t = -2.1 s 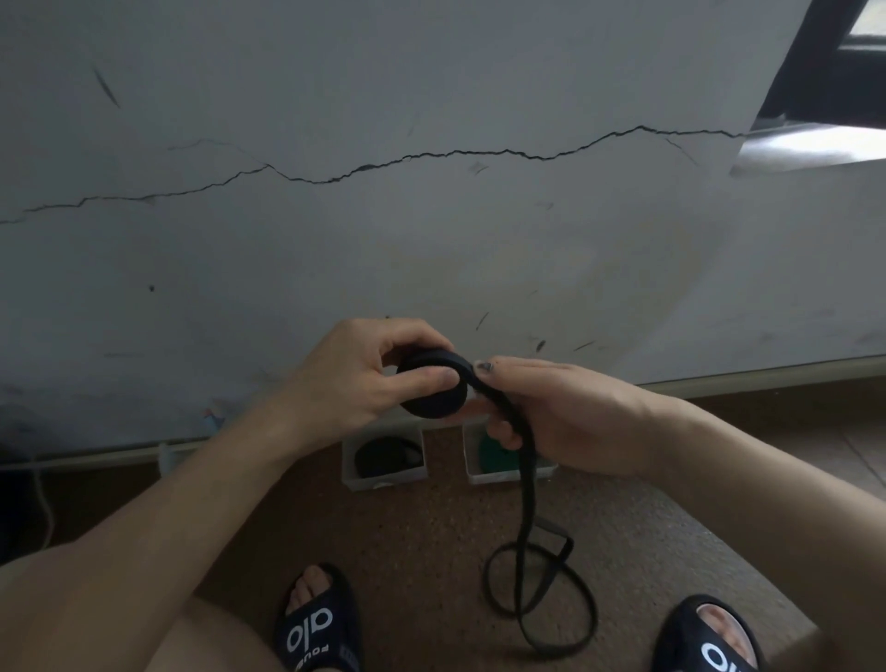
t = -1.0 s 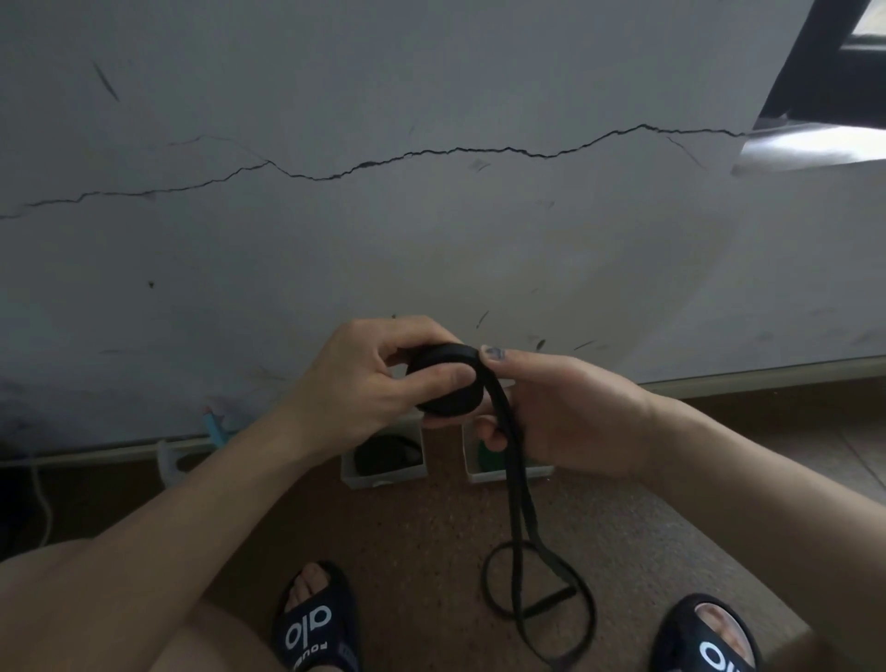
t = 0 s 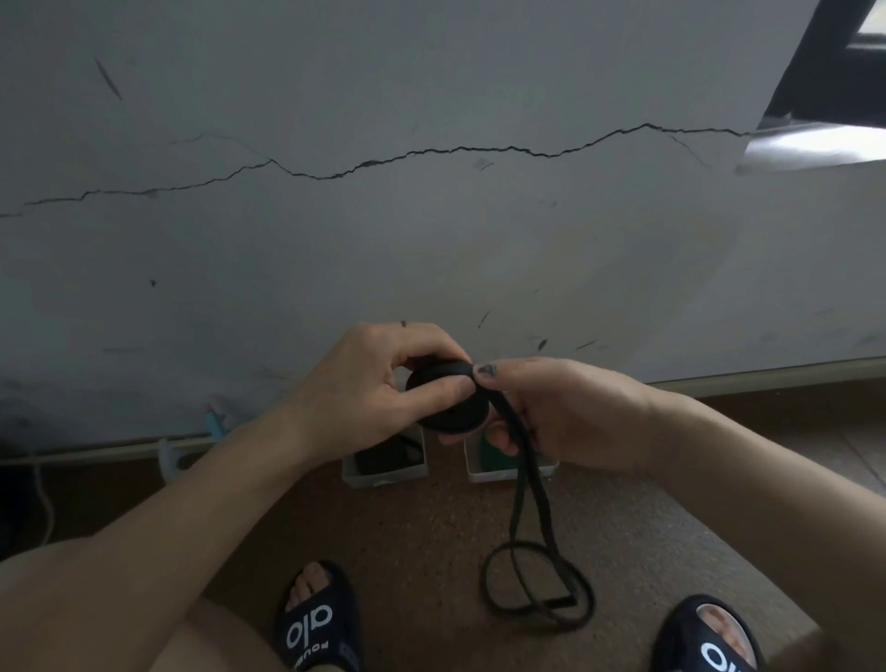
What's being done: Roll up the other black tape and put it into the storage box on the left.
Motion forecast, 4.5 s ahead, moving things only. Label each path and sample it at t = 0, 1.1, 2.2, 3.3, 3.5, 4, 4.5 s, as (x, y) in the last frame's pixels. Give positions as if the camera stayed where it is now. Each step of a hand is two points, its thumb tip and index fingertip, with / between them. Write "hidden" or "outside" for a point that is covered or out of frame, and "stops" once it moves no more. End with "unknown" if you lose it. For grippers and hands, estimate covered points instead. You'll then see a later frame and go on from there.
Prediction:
black tape roll: (448, 396) (445, 412) (446, 407) (446, 417) (448, 415) (444, 424) (431, 386)
left hand: (465, 382)/(469, 374) (470, 400)/(471, 392) (470, 390)/(466, 381) (470, 397)/(470, 392) (472, 408)/(471, 394) (474, 413)/(469, 407) (454, 363)/(459, 356)
right hand: (480, 382)/(456, 413) (461, 381)/(455, 414) (470, 381)/(458, 419) (470, 388)/(454, 423) (463, 394)/(465, 421) (456, 390)/(457, 426) (484, 363)/(492, 382)

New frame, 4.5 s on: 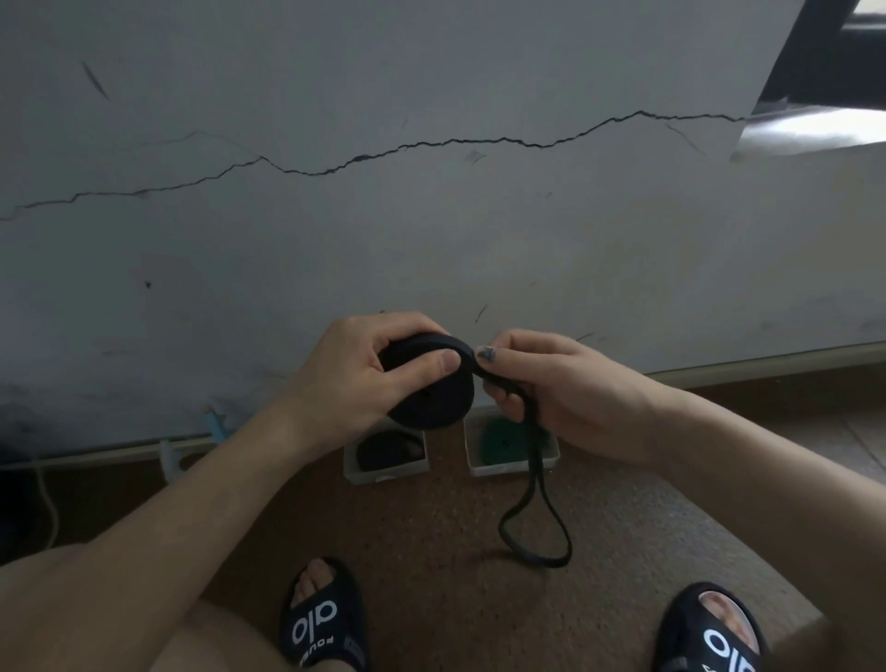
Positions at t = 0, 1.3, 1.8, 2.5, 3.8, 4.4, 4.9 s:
black tape roll: (428, 381) (448, 420) (441, 416) (447, 418) (441, 409) (443, 423) (445, 429)
left hand: (450, 358)/(455, 351) (470, 400)/(468, 396) (467, 391)/(464, 389) (469, 398)/(466, 388) (463, 380)/(464, 373) (466, 416)/(466, 400) (471, 418)/(464, 411)
right hand: (480, 357)/(488, 376) (453, 383)/(449, 421) (473, 387)/(456, 419) (459, 379)/(448, 421) (476, 373)/(450, 416) (451, 393)/(453, 432) (450, 398)/(460, 429)

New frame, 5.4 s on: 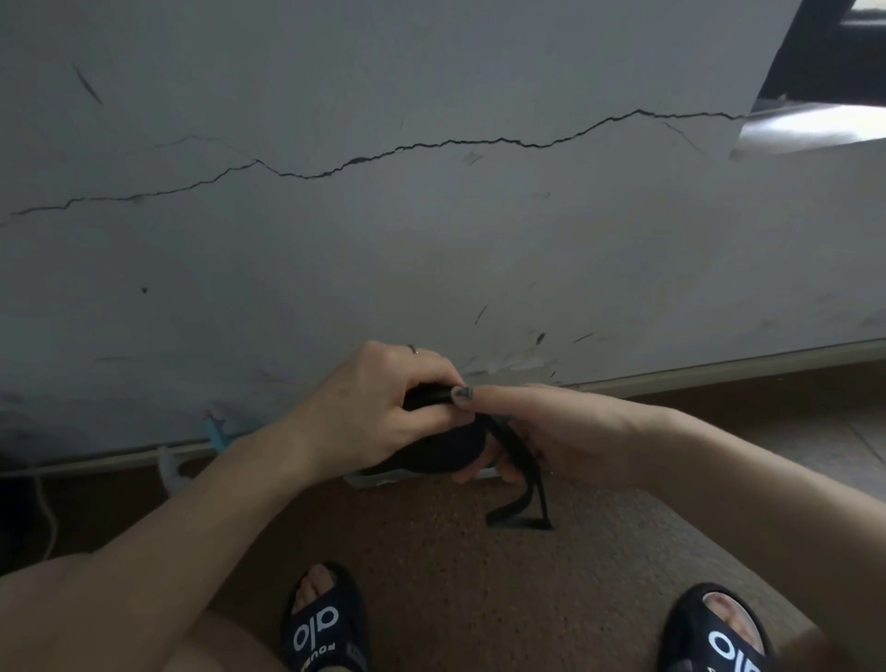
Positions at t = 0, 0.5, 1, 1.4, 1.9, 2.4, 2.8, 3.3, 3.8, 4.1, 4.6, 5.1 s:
black tape roll: (440, 432) (435, 432) (437, 429) (436, 432) (392, 396) (425, 381) (423, 459) (432, 395) (424, 402) (444, 451) (437, 422) (432, 403)
left hand: (469, 409)/(470, 402) (464, 405)/(466, 401) (466, 403)/(466, 396) (466, 409)/(464, 397) (418, 344)/(422, 351) (433, 323)/(441, 331) (457, 399)/(444, 417) (435, 330)/(443, 351) (429, 331)/(438, 357) (457, 378)/(461, 412) (438, 355)/(454, 386) (426, 329)/(442, 357)
right hand: (455, 394)/(450, 439) (469, 399)/(455, 434) (460, 386)/(450, 431) (458, 385)/(449, 432) (505, 349)/(506, 373) (461, 392)/(465, 372) (463, 433)/(441, 423) (477, 363)/(457, 328) (472, 364)/(455, 344) (467, 378)/(449, 383) (468, 383)/(443, 351) (470, 366)/(449, 339)

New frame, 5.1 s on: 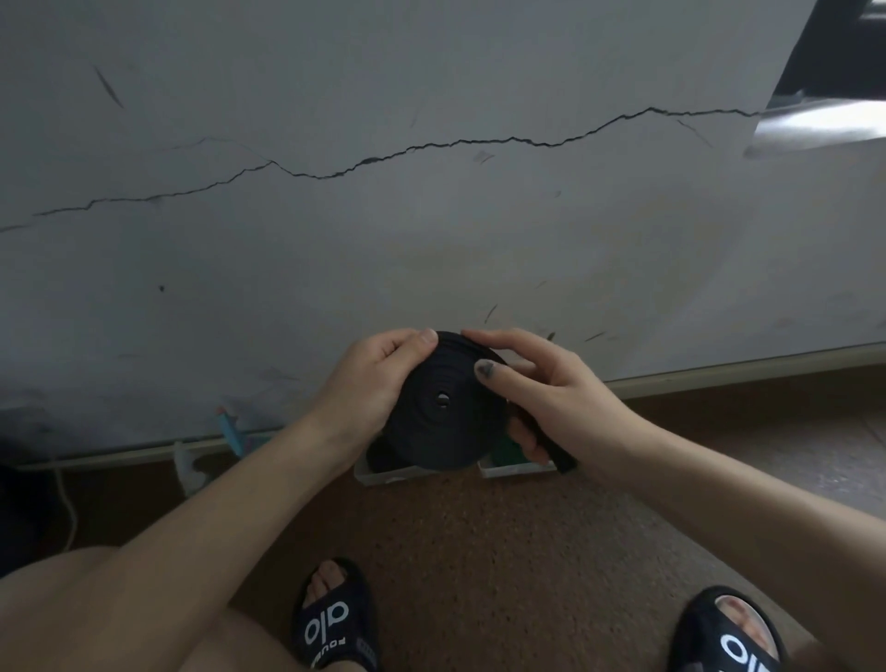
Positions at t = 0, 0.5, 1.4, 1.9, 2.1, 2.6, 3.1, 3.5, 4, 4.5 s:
black tape roll: (443, 400) (430, 426) (417, 370) (363, 387) (382, 418) (391, 441) stops
left hand: (437, 327)/(453, 355) (451, 358)/(456, 381) (398, 323)/(417, 341) (342, 366)/(346, 388) (337, 402)/(326, 399) (387, 460)/(372, 446) (387, 460)/(380, 453) (392, 460)/(394, 447) (392, 462)/(393, 452) (390, 464)/(399, 448)
right hand: (481, 363)/(459, 337) (487, 369)/(458, 357) (457, 338)/(455, 319) (404, 353)/(401, 360) (417, 398)/(414, 403) (418, 428)/(417, 428) (417, 429)/(414, 427) (415, 434)/(413, 432) (402, 454)/(417, 454) (405, 446)/(399, 425)

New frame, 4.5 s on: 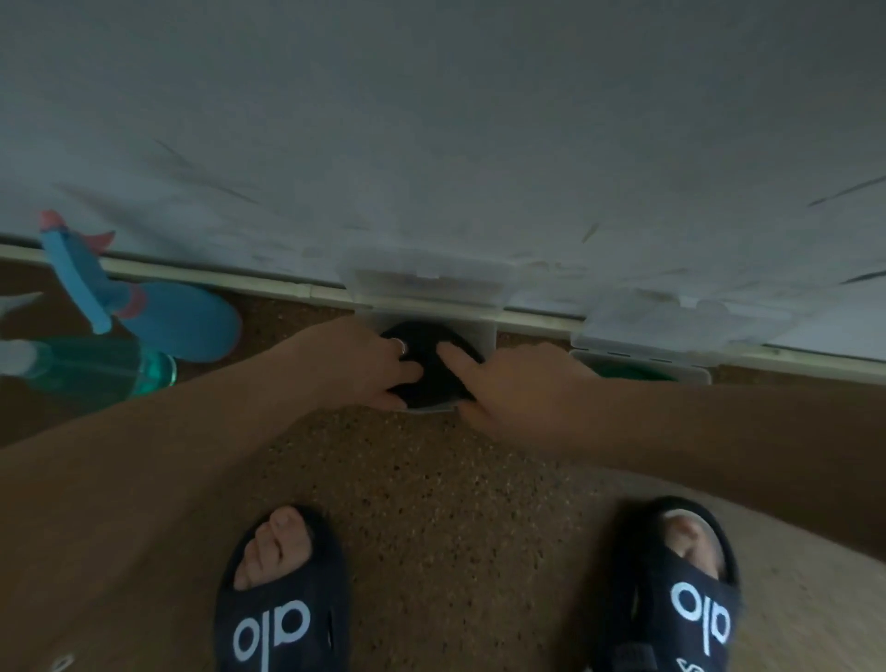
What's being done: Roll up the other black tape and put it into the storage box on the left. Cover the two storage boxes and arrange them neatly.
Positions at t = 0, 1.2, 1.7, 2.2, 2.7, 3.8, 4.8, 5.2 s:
black tape roll: (431, 362) (420, 370) (422, 362) (423, 356) (426, 356) (429, 358) (427, 391) hidden
left hand: (412, 396)/(428, 364) (405, 384)/(332, 292) (406, 405)/(399, 368) (418, 387)/(416, 332) (407, 393)/(416, 353) (418, 393)/(419, 373) (411, 380)/(397, 321) (397, 408)/(408, 318)
right hand: (453, 392)/(444, 338) (480, 339)/(521, 312) (441, 411)/(440, 390) (442, 394)/(441, 378) (435, 392)/(444, 386) (451, 426)/(431, 405) (533, 325)/(508, 308) (457, 411)/(444, 338)

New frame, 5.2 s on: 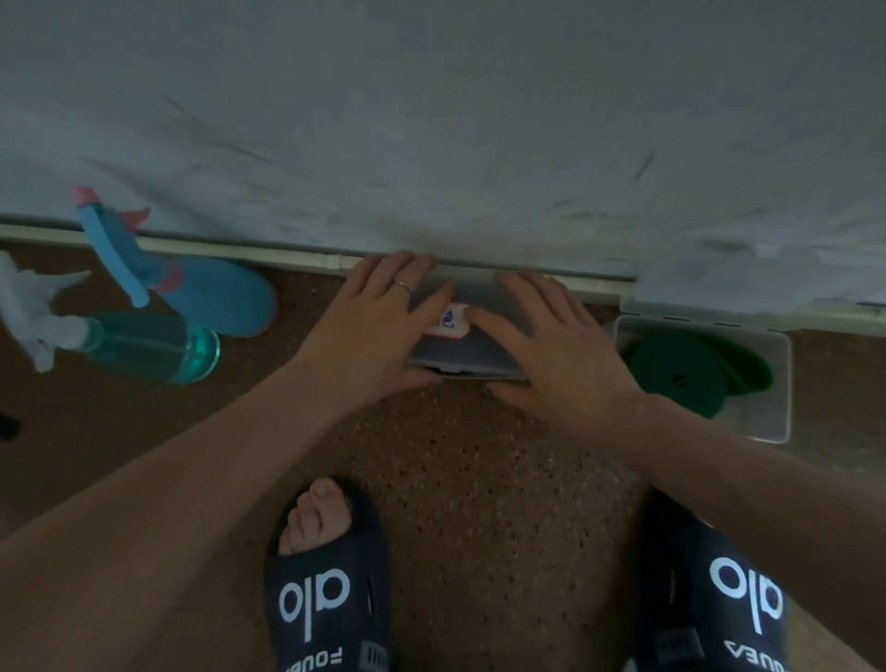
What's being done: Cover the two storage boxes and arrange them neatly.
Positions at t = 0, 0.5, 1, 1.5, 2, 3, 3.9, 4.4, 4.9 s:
clear plastic storage box with labeled lid: (465, 326) (464, 327) (464, 344) stops
left hand: (430, 380)/(439, 286) (430, 375)/(434, 297) (448, 365)/(460, 296) (448, 363)/(451, 300) (446, 366)/(441, 263) (448, 358)/(447, 297) (456, 370)/(456, 298) (448, 377)/(455, 306) (446, 385)/(460, 304)
right hand: (493, 384)/(478, 306) (485, 371)/(479, 304) (487, 363)/(473, 306) (484, 355)/(466, 300) (477, 358)/(469, 296) (487, 346)/(484, 307) (483, 365)/(468, 312) (491, 395)/(466, 325) (498, 395)/(471, 320)

